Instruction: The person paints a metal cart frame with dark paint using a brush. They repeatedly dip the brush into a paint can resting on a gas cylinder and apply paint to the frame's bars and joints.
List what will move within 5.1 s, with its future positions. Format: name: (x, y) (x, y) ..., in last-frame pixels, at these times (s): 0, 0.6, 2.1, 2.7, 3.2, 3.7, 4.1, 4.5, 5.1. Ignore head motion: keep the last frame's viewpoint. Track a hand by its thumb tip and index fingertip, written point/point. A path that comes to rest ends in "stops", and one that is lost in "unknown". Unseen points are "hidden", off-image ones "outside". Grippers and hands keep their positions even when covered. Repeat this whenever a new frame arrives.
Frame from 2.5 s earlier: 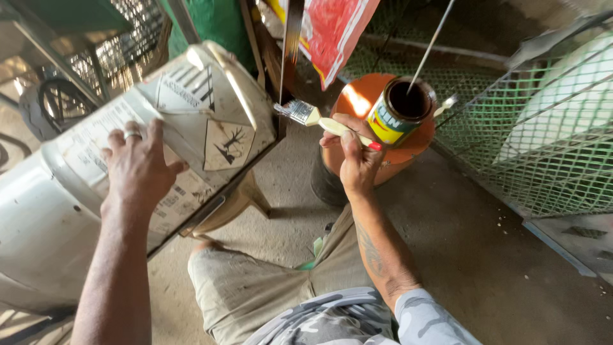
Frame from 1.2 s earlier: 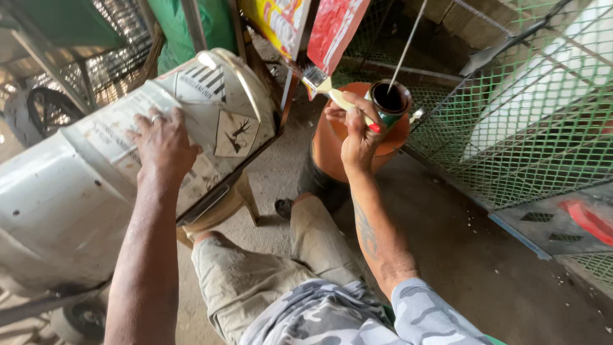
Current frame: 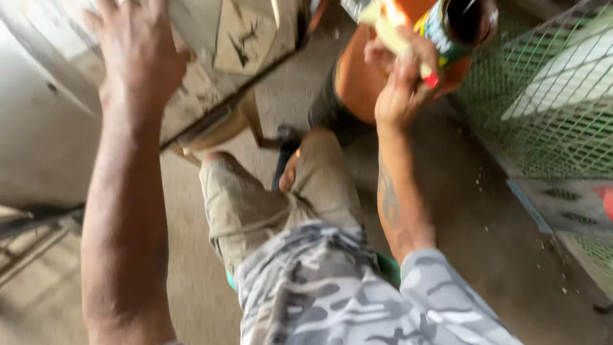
paintbrush with cream handle and red tip: (388, 34) outside outside (463, 14) (504, 3) (497, 45) (527, 25) (503, 45) (503, 66)
left hand: (180, 55)/outside (185, 64)/outside (382, 80)/(365, 16) (420, 66)/outside (419, 66)/outside (419, 64)/outside (417, 60)/outside (422, 61)/outside (417, 63)/outside
right hand: (414, 45)/(406, 23) (457, 19)/outside outside (467, 4)/(458, 4) outside (528, 46)/(512, 42) (556, 29)/(537, 23) (534, 49)/(520, 41) (533, 84)/(523, 80)

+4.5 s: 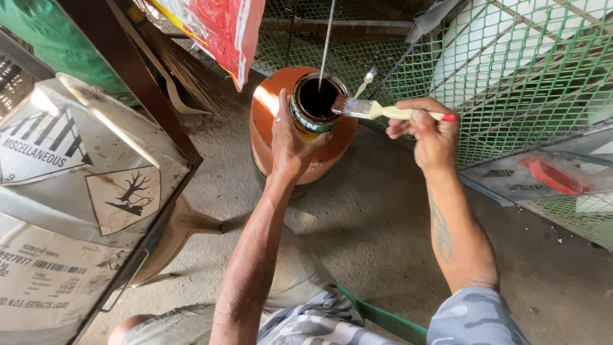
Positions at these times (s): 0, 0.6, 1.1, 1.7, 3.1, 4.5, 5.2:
paintbrush with cream handle and red tip: (391, 112) (405, 122) (181, 317) outside outside outside outside
left hand: (330, 138)/(282, 90) (326, 141)/(279, 98) outside outside outside outside outside
right hand: (418, 111)/(404, 105) (435, 133)/(427, 130) (223, 304)/(206, 295) outside outside outside outside

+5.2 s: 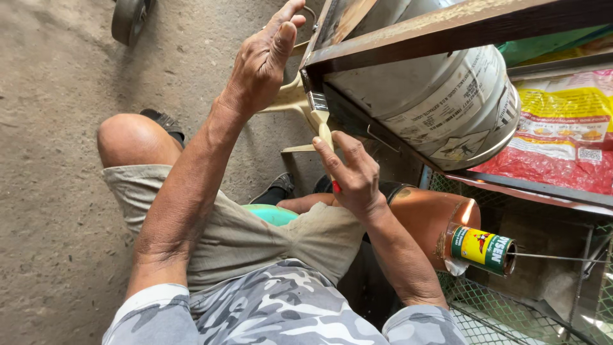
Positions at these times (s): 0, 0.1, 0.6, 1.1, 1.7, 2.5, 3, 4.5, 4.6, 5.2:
paintbrush with cream handle and red tip: (324, 129) (320, 133) (327, 116) (371, 112) outside outside hidden (553, 159) (574, 169) (585, 159)
left hand: (287, 31)/outside (286, 32)/outside (281, 29)/(291, 3) (277, 25)/outside (305, 21)/outside (317, 16)/outside (315, 7)/outside outside outside outside
right hand: (324, 154)/(318, 137) (320, 158)/(314, 140) (327, 147)/(321, 128) (373, 147)/(374, 128) outside (587, 200)/outside unknown

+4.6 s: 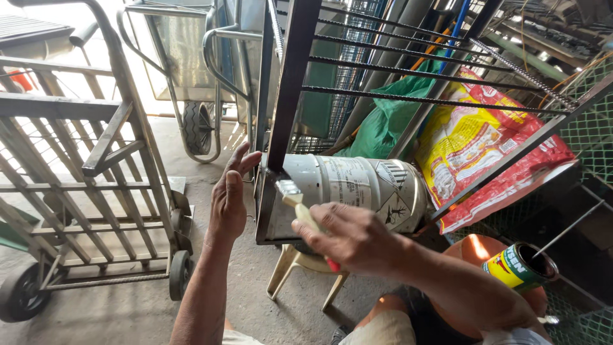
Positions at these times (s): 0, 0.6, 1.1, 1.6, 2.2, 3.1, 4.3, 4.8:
paintbrush with cream handle and red tip: (303, 213) (302, 208) (332, 173) (299, 229) (276, 257) (306, 193) (319, 197) (313, 215)
left hand: (228, 174)/(242, 145) (227, 172)/(241, 146) (226, 180)/(242, 155) (221, 204)/(235, 180) (221, 214)/(234, 193) (226, 204)/(239, 185) (228, 198)/(240, 182) (226, 205)/(241, 186)
right hand: (306, 234)/(296, 223) (305, 230)/(294, 220) (339, 205)/(329, 193) (305, 243)/(293, 239) (285, 277)/(272, 263) (318, 222)/(304, 202) (318, 227)/(317, 206) (320, 235)/(309, 222)

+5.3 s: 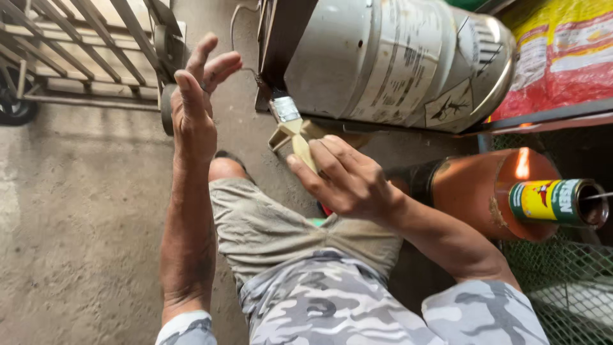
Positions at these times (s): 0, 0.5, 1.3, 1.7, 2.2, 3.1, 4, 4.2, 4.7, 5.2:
paintbrush with cream handle and red tip: (300, 144) (278, 148) (282, 135) (361, 94) (588, 88) (318, 144) (308, 144) (300, 142) (307, 137) (337, 140)
left hand: (175, 76)/(210, 34) (181, 86)/(210, 52) (182, 81)/(210, 47) (187, 61)/(226, 13) (187, 62)/(227, 9) (198, 80)/(235, 32) (205, 84)/(234, 47) (211, 89)/(237, 49) (206, 85)/(230, 49) (201, 87)/(222, 48)
right hand: (303, 154)/(292, 148) (287, 169)/(274, 154) (292, 158)/(276, 142) (365, 167)/(361, 123) (475, 171)/(526, 149) (324, 163)/(313, 154) (306, 161)/(300, 145) (300, 162)/(292, 148) (308, 160)/(304, 145) (332, 158)/(329, 140)

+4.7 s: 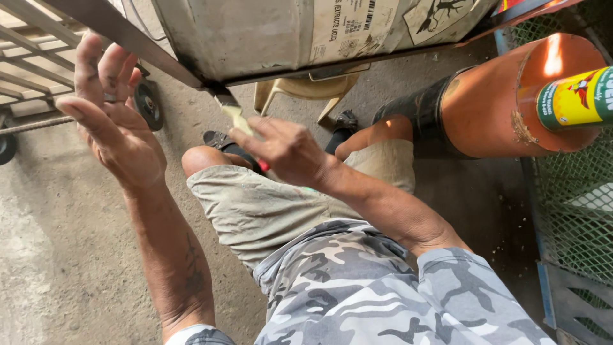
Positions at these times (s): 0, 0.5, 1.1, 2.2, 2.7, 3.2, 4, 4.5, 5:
paintbrush with cream handle and red tip: (240, 125) (281, 115) (551, 125) (607, 95) outside outside outside outside (448, 135)
left hand: (66, 115)/(93, 53) (60, 121)/(82, 54) (359, 142)/(358, 123) (547, 128)/(559, 44) (553, 125)/(563, 45) (551, 124)/(562, 45) (550, 122)/(565, 44) (546, 125)/(572, 47) (406, 81)/(416, 51)
right hand: (253, 150)/(239, 135) (283, 137)/(269, 119) (558, 145)/(559, 122) (612, 85)/(600, 94) outside outside outside outside (465, 155)/(457, 142)

